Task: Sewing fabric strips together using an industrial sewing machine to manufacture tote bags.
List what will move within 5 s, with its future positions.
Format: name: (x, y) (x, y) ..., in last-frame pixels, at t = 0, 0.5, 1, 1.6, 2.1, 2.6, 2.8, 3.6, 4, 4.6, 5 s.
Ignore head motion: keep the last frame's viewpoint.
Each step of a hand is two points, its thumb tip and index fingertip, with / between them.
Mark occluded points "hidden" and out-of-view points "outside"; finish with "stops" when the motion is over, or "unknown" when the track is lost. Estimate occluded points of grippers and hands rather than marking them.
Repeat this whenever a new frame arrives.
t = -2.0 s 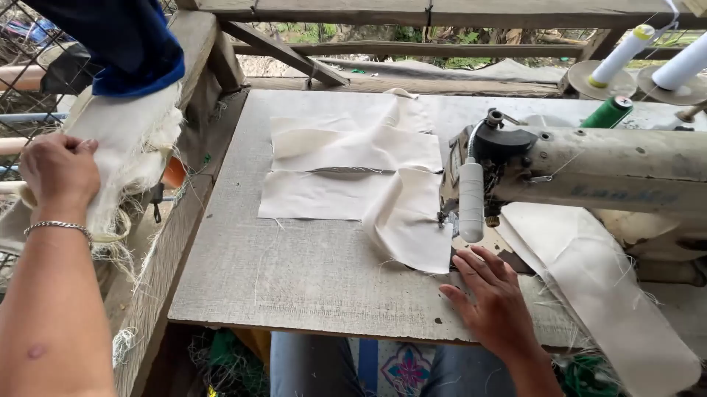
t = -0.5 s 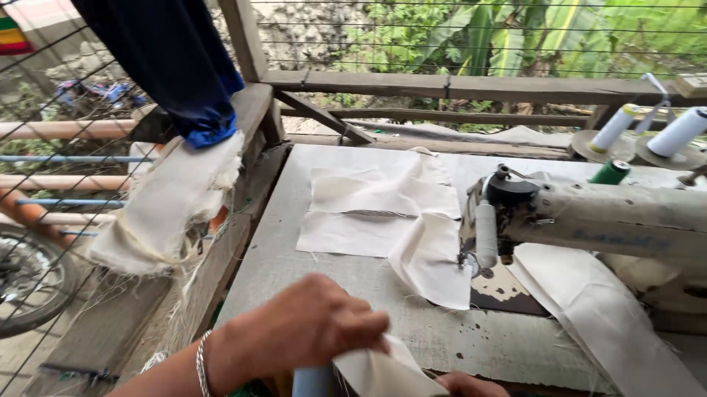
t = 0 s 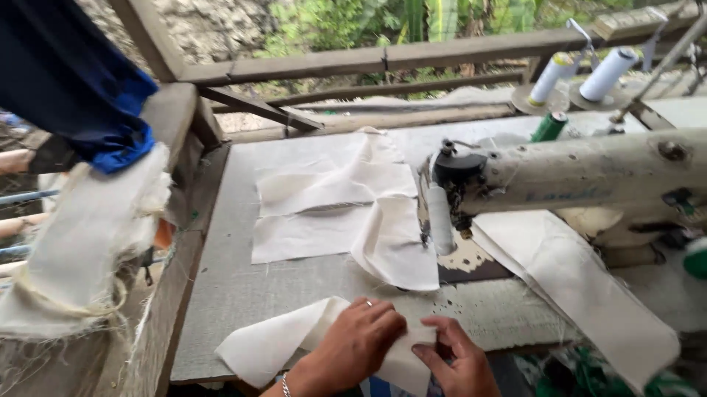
white fabric strip: (320, 331) (337, 266) (330, 275) (330, 287) (333, 280) (333, 286) (333, 285) (330, 276) (331, 275) stops
left hand: (404, 327)/(398, 332) (403, 235)/(402, 248) (394, 247)/(399, 255) (394, 252)/(397, 259) (401, 244)/(404, 247) (422, 293)/(426, 284) (424, 290)/(429, 283) (420, 280)/(421, 282) (420, 275)/(421, 273) (420, 280)/(417, 285) (415, 290)/(422, 284)
right hand: (417, 349)/(422, 325) (429, 285)/(432, 274) (431, 293)/(428, 275) (438, 297)/(430, 282) (434, 292)/(428, 273) (552, 249)/(561, 230) (587, 242)/(608, 224) (576, 253)/(593, 242) (436, 281)/(438, 261) (432, 279)/(433, 280) (432, 297)/(432, 277)

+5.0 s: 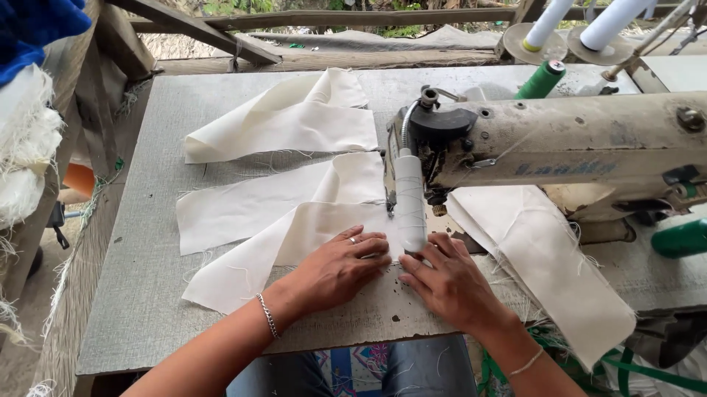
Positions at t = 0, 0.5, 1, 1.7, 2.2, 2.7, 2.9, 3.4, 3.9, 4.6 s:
white fabric strip: (289, 240) (291, 205) (289, 201) (290, 194) (279, 179) (290, 184) stops
white fabric strip: (541, 259) (541, 259) (541, 259) (541, 259) (541, 259) (541, 259) (534, 245) (560, 259) (431, 305) (327, 308)
left hand: (382, 270)/(390, 263) (381, 239)/(389, 224) (380, 236)/(389, 224) (377, 222)/(387, 209) (179, 156)/(180, 143) unknown
right hand: (400, 277)/(401, 255) (482, 233)/(496, 216) (567, 226)/(608, 215) (563, 229)/(618, 209) unknown

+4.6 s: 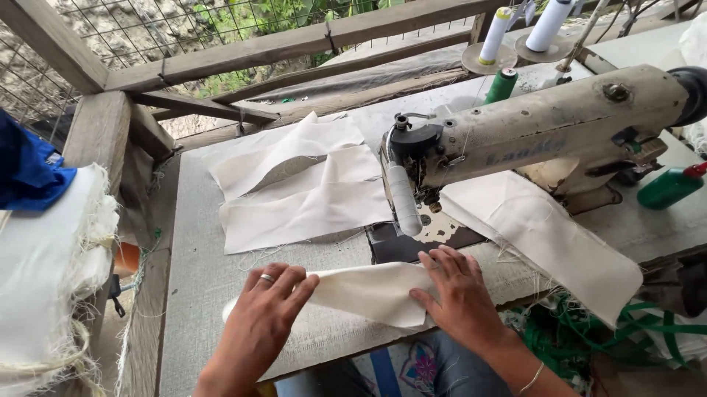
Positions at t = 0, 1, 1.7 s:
white fabric strip: (348, 292) (320, 257) (324, 277)
white fabric strip: (44, 270) (44, 270) (23, 248)
left hand: (293, 298)/(312, 284) (347, 267)/(347, 246) (44, 257)/(43, 264)
right hand: (412, 294)/(422, 254) (411, 245)/(410, 237) (419, 239)/(418, 229)

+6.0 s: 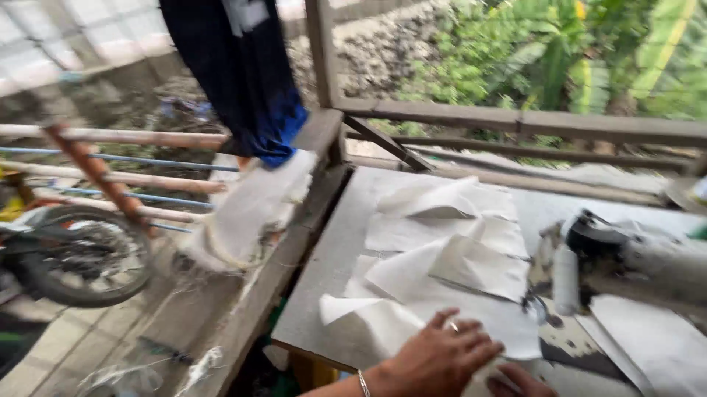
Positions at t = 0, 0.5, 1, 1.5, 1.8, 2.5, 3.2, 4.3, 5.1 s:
white fabric strip: (387, 325) (437, 323) (428, 315) (429, 317) (429, 316) (427, 312) (429, 308) (431, 312) (437, 309)
left hand: (472, 357)/(492, 343) (523, 315)/(507, 318) (509, 316)/(513, 310) (500, 317)/(521, 320) (502, 316)/(525, 322) (499, 315)/(524, 324) (499, 316)/(521, 320) (506, 310)/(523, 305) (516, 338)/(517, 329)
right hand: (491, 388)/(493, 360) (542, 372)/(554, 350) (538, 364)/(535, 356) (538, 377)/(536, 360) (541, 376)/(541, 352) (538, 375)/(530, 368) (542, 385)/(534, 368) (547, 364)/(539, 354) (567, 373)/(558, 369)

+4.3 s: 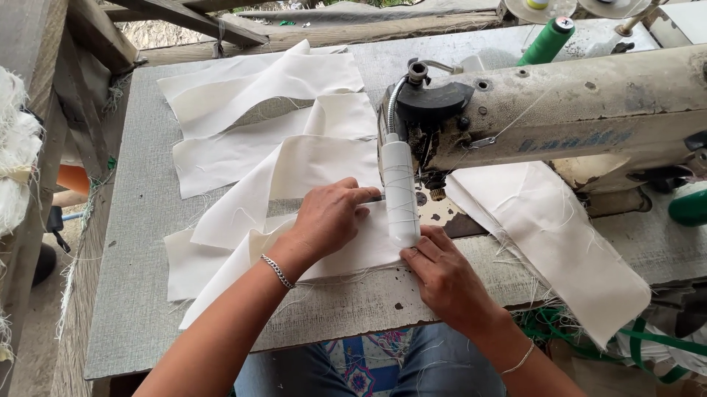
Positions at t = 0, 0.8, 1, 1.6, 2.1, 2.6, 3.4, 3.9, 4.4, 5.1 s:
white fabric strip: (278, 251) (283, 247) (285, 244) (283, 240) (285, 238) (277, 223) (273, 185) (275, 183) (297, 182) (355, 220)
left hand: (364, 208)/(380, 194) (377, 238)/(377, 228) (387, 271)/(397, 250) (385, 268)/(394, 247) (385, 281)/(392, 251) (380, 257)/(386, 233) (375, 229)/(381, 204) (368, 205)/(372, 187) (179, 193)/(207, 180) (380, 296)/(401, 271)
right hand: (408, 258)/(400, 251) (427, 257)/(419, 257) (569, 202)/(612, 182) (595, 199)/(632, 187) (600, 200)/(637, 182) (594, 201)/(640, 179) (604, 199)/(617, 197) (599, 202)/(644, 171) (606, 201)/(651, 175) (527, 271)/(543, 248)

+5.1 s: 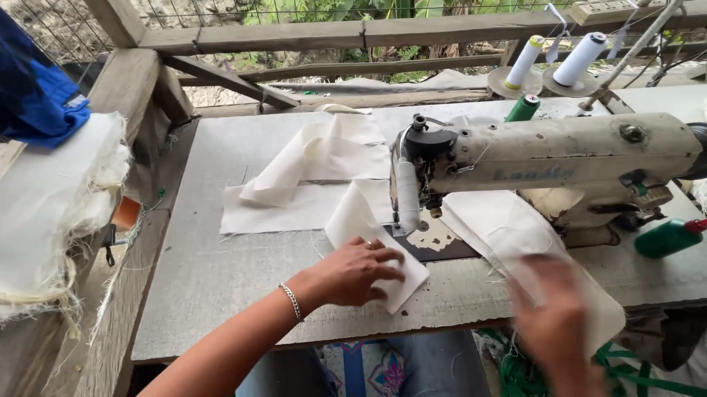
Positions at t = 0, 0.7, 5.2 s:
white fabric strip: (370, 237) (367, 222) (341, 235)
white fabric strip: (55, 204) (55, 204) (259, 315)
left hand: (389, 301)/(406, 282) (404, 268)/(386, 234) (356, 291)/(354, 281)
right hand: (510, 281)/(521, 261) (402, 266)/(402, 243) unknown

